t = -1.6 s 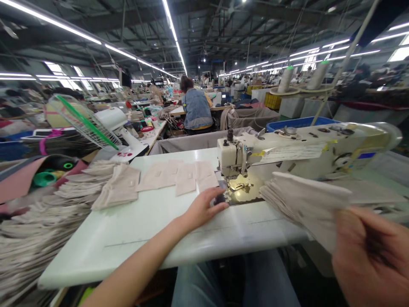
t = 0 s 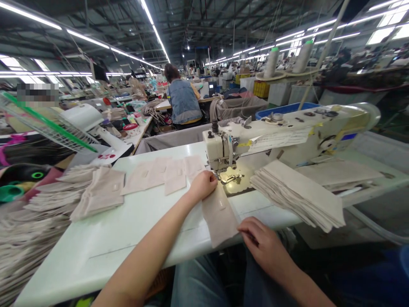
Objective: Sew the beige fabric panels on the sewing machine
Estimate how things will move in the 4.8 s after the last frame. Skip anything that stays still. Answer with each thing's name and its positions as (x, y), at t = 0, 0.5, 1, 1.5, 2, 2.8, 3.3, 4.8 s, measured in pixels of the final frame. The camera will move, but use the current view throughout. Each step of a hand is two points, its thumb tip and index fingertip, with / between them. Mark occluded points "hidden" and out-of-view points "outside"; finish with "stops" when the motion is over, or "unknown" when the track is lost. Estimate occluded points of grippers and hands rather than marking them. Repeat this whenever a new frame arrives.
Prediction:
beige fabric panel: (175, 176) (175, 176) (175, 176) (170, 174) (165, 173) stops
beige fabric panel: (194, 167) (194, 167) (194, 167) (190, 167) (185, 172) stops
beige fabric panel: (219, 216) (217, 210) (217, 209) (215, 207) (215, 200) (212, 183) (208, 176) (202, 166)
dark thread snips: (251, 238) (239, 234) (237, 234) (236, 234) (234, 232) (229, 211) (226, 201) (232, 209)
left hand: (213, 181)/(215, 185) (215, 178)/(214, 182) (214, 178)/(213, 181) (199, 176)/(200, 184) (226, 236)/(235, 231) (224, 217)/(227, 214) (220, 205)/(227, 200) (214, 186)/(220, 180)
right hand: (246, 233)/(238, 234) (247, 236)/(234, 234) (242, 236)/(234, 234) (244, 236)/(232, 233) (242, 232)/(231, 228) (236, 212)/(226, 208) (232, 203)/(223, 198) (238, 212)/(228, 207)

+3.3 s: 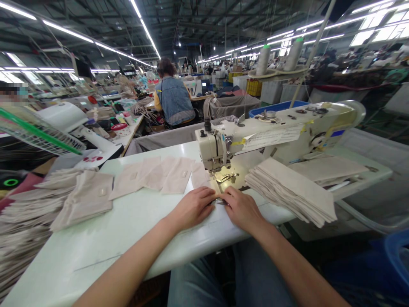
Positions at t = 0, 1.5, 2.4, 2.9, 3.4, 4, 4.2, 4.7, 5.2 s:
beige fabric panel: (177, 175) (177, 175) (177, 175) (163, 174) (161, 173) hidden hidden hidden (166, 189)
beige fabric panel: (202, 177) (195, 167) (195, 168) (198, 180) (193, 183) (180, 180) (179, 177) (186, 181) (190, 191)
dark thread snips: (221, 201) (227, 209) (227, 210) (229, 210) (230, 212) stops
left hand: (215, 206)/(222, 200) (209, 186)/(214, 180) (209, 186)/(214, 177) (191, 176)/(190, 180) (186, 177)/(186, 174) (175, 172)/(181, 167) (176, 170)/(180, 163) (182, 177)/(179, 172) (172, 182)/(172, 174)
right hand: (227, 203)/(218, 198) (233, 211)/(224, 207) (231, 211)/(223, 206) (232, 211)/(223, 206) (233, 212)/(223, 208) stops

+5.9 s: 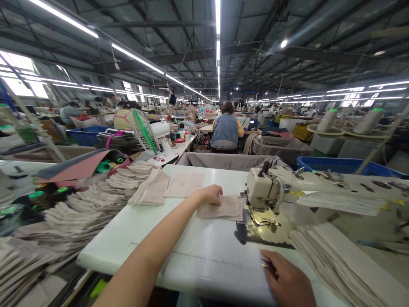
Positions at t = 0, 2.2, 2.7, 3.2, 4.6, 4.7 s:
beige fabric panel: (183, 185) (165, 186) (163, 187) stops
beige fabric panel: (361, 265) (361, 265) (349, 243) (344, 290) (250, 257) (249, 255)
dark thread snips: (268, 265) (266, 259) (348, 253) hidden (289, 305) (284, 306)
left hand: (219, 207)/(222, 198) (171, 175)/(168, 174) (195, 183)/(194, 172) (307, 268)/(297, 233) (249, 217)/(247, 220) (248, 215)/(248, 220)
right hand: (270, 265)/(262, 255) (270, 265)/(258, 252) (342, 247)/(338, 246) (396, 294)/(373, 287) (276, 294)/(270, 292) (279, 297)/(266, 290)

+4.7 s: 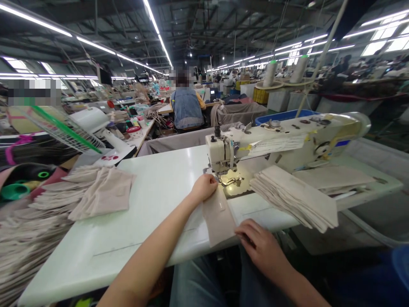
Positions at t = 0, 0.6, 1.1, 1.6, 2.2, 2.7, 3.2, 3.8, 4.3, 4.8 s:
beige fabric panel: (219, 216) (218, 211) (218, 209) (217, 198) (215, 191) (213, 182) (208, 173) (205, 166) (205, 166) (201, 167)
beige fabric panel: (301, 192) (301, 192) (301, 192) (301, 192) (301, 192) (301, 192) (301, 192) (301, 192) (290, 186) (298, 185)
dark thread snips: (247, 239) (239, 233) (237, 231) (241, 233) (235, 221) (232, 213) (242, 219) (250, 217) (301, 175) (327, 174)
left hand: (215, 184)/(216, 188) (214, 182)/(215, 184) (215, 180)/(214, 183) (225, 211)/(229, 213) (228, 227)/(234, 219) (224, 212)/(228, 209) (221, 197)/(223, 196) (219, 187)/(219, 187) (218, 186)/(221, 183) (216, 187)/(218, 183)
right hand: (244, 235)/(234, 235) (248, 236)/(234, 232) (249, 235)/(233, 232) (248, 237)/(231, 230) (244, 222)/(228, 217) (238, 212)/(225, 206) (251, 223)/(235, 215) (258, 219)/(242, 212) (294, 173)/(292, 173) (307, 171)/(308, 169)

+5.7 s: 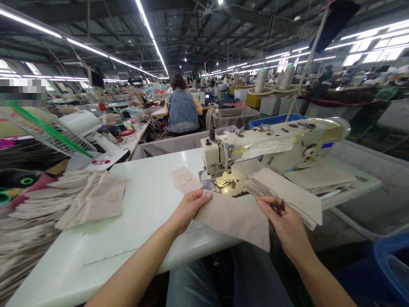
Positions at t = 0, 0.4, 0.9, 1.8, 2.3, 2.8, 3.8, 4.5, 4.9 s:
beige fabric panel: (234, 217) (235, 216) (227, 229) (217, 218) (214, 213) (214, 211) (212, 201) (209, 186) (206, 180)
dark thread snips: (279, 207) (278, 210) (251, 220) (245, 238) (236, 238) (236, 236) (231, 229) (226, 214) (259, 206)
left hand: (216, 194)/(214, 201) (252, 242)/(246, 202) (219, 192)/(216, 191) (211, 186)/(211, 190) (211, 183)/(210, 186) (211, 182)/(211, 186) (221, 236)/(231, 226) (219, 219)/(225, 213) (217, 210)/(222, 203)
right hand: (258, 201)/(257, 203) (252, 207)/(244, 199) (233, 218)/(234, 225) (240, 235)/(233, 234) (243, 237)/(228, 234) (244, 236)/(229, 234) (241, 231)/(224, 224) (235, 214)/(220, 209) (263, 207)/(248, 196)

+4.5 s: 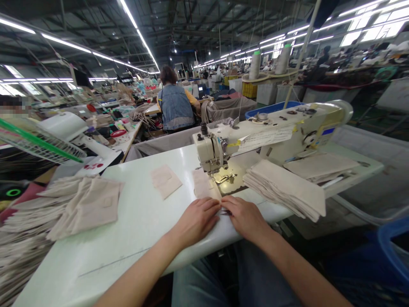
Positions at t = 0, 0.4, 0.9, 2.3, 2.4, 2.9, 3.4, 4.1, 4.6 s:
beige fabric panel: (205, 184) (201, 179) (199, 172) (194, 167) (193, 166) (177, 179) stops
beige fabric panel: (291, 184) (291, 184) (282, 179) (286, 181) (291, 190) (228, 239) (225, 219) (214, 216) (212, 211)
dark thread snips: (225, 211) (259, 202) (303, 187) hidden hidden (253, 230) (254, 218) (245, 235) (238, 239)
left hand: (219, 218)/(224, 210) (215, 208)/(221, 200) (213, 197)/(217, 191) (210, 188)/(214, 181) (210, 189)/(213, 181) (207, 183)/(217, 194) (214, 189)/(211, 189) (208, 183)/(209, 187) (208, 181)/(208, 183)
right hand: (235, 211)/(219, 207) (263, 203)/(247, 192) (298, 186)/(293, 178) (310, 174)/(305, 169) (317, 181)/(309, 175) (235, 233)/(240, 235) (241, 218)/(241, 212) (239, 234)/(230, 231) (241, 235)/(229, 233)

